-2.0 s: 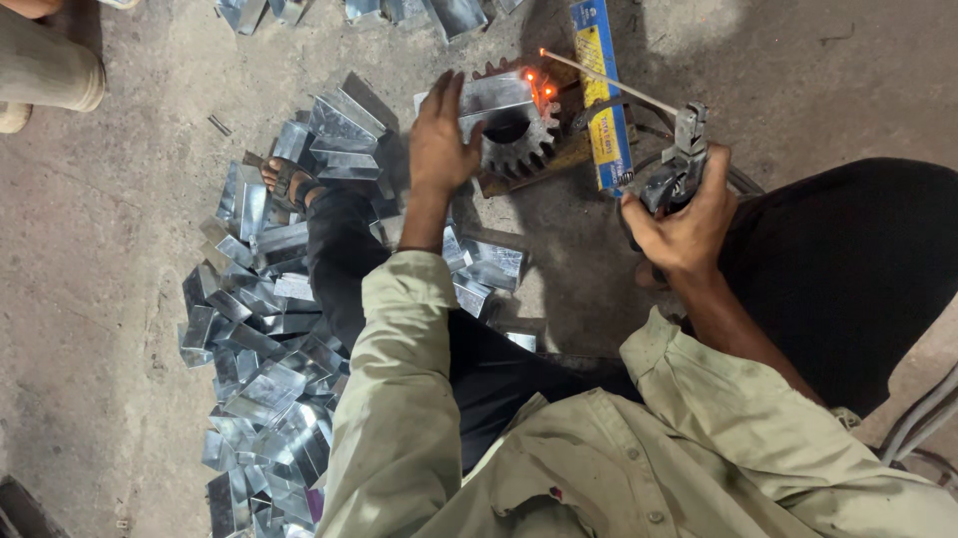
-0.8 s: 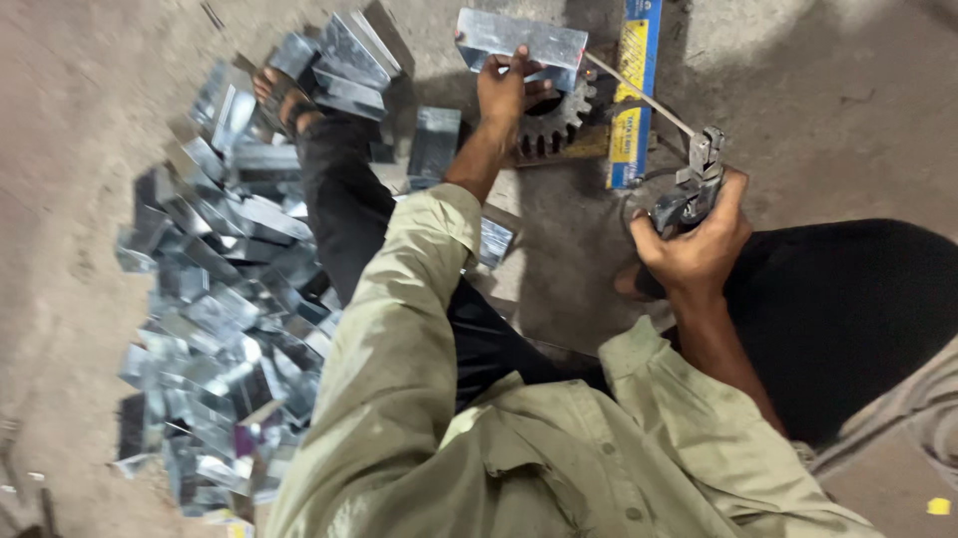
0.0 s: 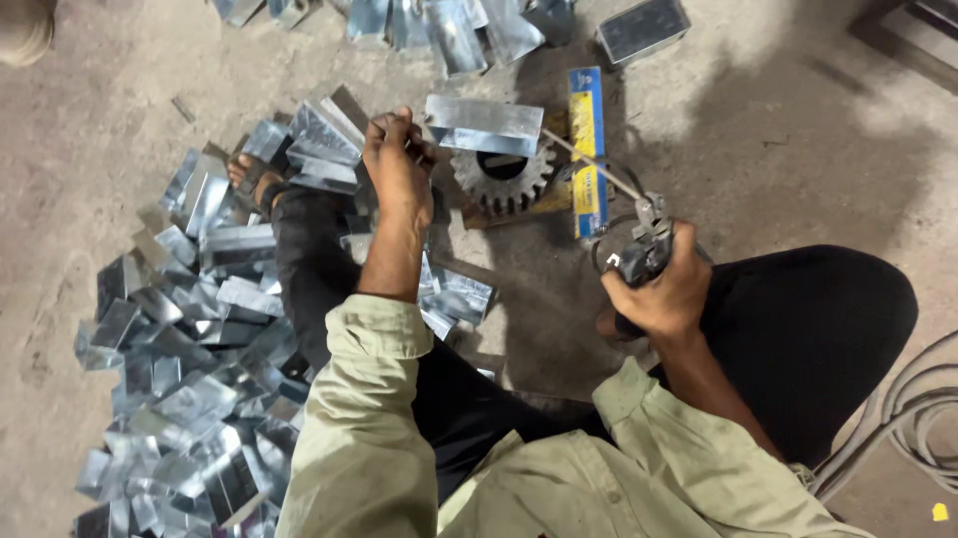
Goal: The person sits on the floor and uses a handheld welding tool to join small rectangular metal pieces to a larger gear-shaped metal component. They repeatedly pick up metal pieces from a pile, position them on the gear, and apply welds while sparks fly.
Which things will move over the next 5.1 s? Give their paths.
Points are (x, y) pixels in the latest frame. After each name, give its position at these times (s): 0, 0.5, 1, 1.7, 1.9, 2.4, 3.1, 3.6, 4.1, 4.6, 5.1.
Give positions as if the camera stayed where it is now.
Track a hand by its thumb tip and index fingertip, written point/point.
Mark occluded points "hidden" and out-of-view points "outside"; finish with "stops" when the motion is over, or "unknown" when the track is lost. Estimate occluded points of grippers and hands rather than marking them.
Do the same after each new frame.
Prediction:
welding electrode holder with rod: (647, 247) (659, 247) (648, 247) (671, 237) (680, 236) (688, 237) (663, 235) (651, 227) (655, 230) (651, 228) (675, 225)
folded rectangular sheet-metal piece: (484, 126) (484, 126) (484, 126) (484, 126) (480, 125) (494, 138) (493, 143) (503, 153) (505, 149) stops
left hand: (403, 115)/(401, 130) (403, 113)/(401, 126) (410, 114)/(406, 130) (415, 117)/(412, 134) (451, 131)/(452, 145) (507, 139)/(503, 126) (495, 142)/(503, 120) (465, 174)/(466, 155) (467, 170)/(470, 152) (468, 167)/(470, 151) (504, 159)/(476, 103)
right hand: (610, 265)/(661, 227) (619, 263)/(669, 230) (611, 266)/(657, 229) (626, 257)/(675, 240) (629, 253)/(685, 230) (639, 251)/(694, 227) (623, 255)/(673, 222) (612, 250)/(657, 218) (613, 246)/(664, 222) (611, 250)/(656, 217) (625, 240)/(679, 217)

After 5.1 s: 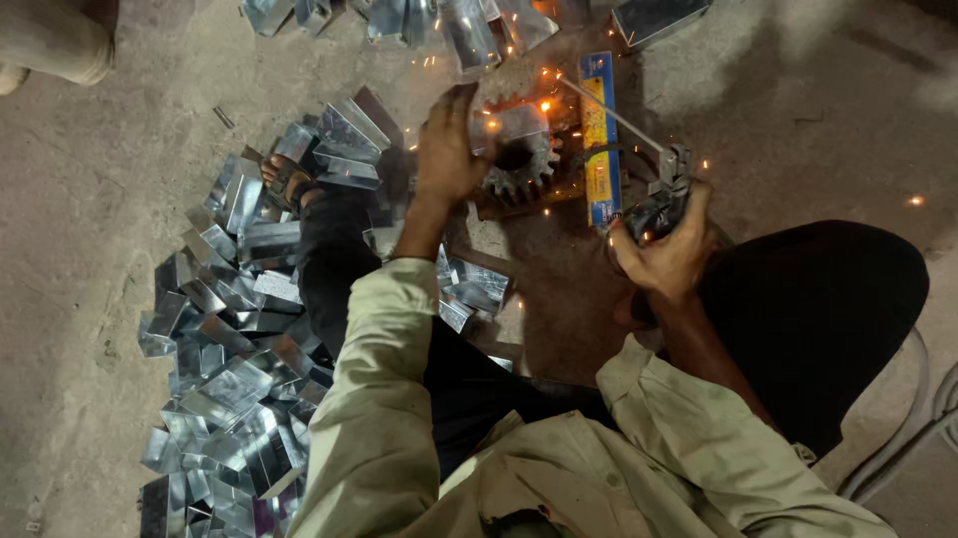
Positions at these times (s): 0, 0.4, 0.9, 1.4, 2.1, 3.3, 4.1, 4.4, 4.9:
welding electrode holder with rod: (665, 199) (670, 203) (655, 212) (653, 204) (661, 203) (673, 198) (699, 177) (678, 205) (681, 251)
folded rectangular sheet-metal piece: (501, 127) (485, 73) (492, 115) (492, 117) (492, 117) (492, 117) hidden hidden hidden
left hand: (501, 142)/(471, 88) (493, 104)/(473, 93) (490, 111)/(495, 119) (458, 158)/(458, 159) (461, 154)/(462, 153) (459, 154)/(460, 154) (476, 58)/(456, 22) (231, 173)/(182, 156) (338, 376)/(322, 389)
right hand: (615, 216)/(668, 190) (621, 216)/(676, 191) (617, 230)/(671, 196) (613, 225)/(656, 191) (618, 219)/(665, 192) (627, 218)/(672, 190) (646, 196)/(692, 178) (633, 225)/(692, 179) (651, 246)/(690, 201)

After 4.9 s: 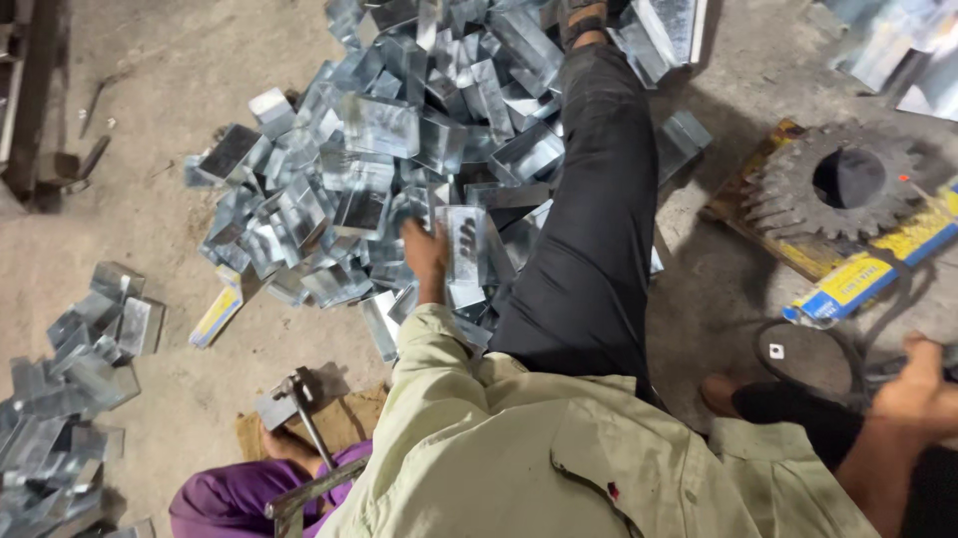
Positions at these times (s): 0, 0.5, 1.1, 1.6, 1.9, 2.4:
welding electrode holder with rod: (913, 366) outside outside outside outside outside
folded rectangular sheet-metal piece: (415, 214) (449, 140) (831, 147) (830, 139) (842, 140) (842, 140)
left hand: (440, 219)/(416, 219) (446, 177)/(436, 147) (782, 167)/(830, 123) (793, 158)/(842, 114) (826, 142)/(869, 83) (830, 19)/(834, 3)
right hand: (885, 340)/outside (899, 302)/outside (929, 303)/outside (904, 298)/outside (901, 306)/outside (910, 314)/outside

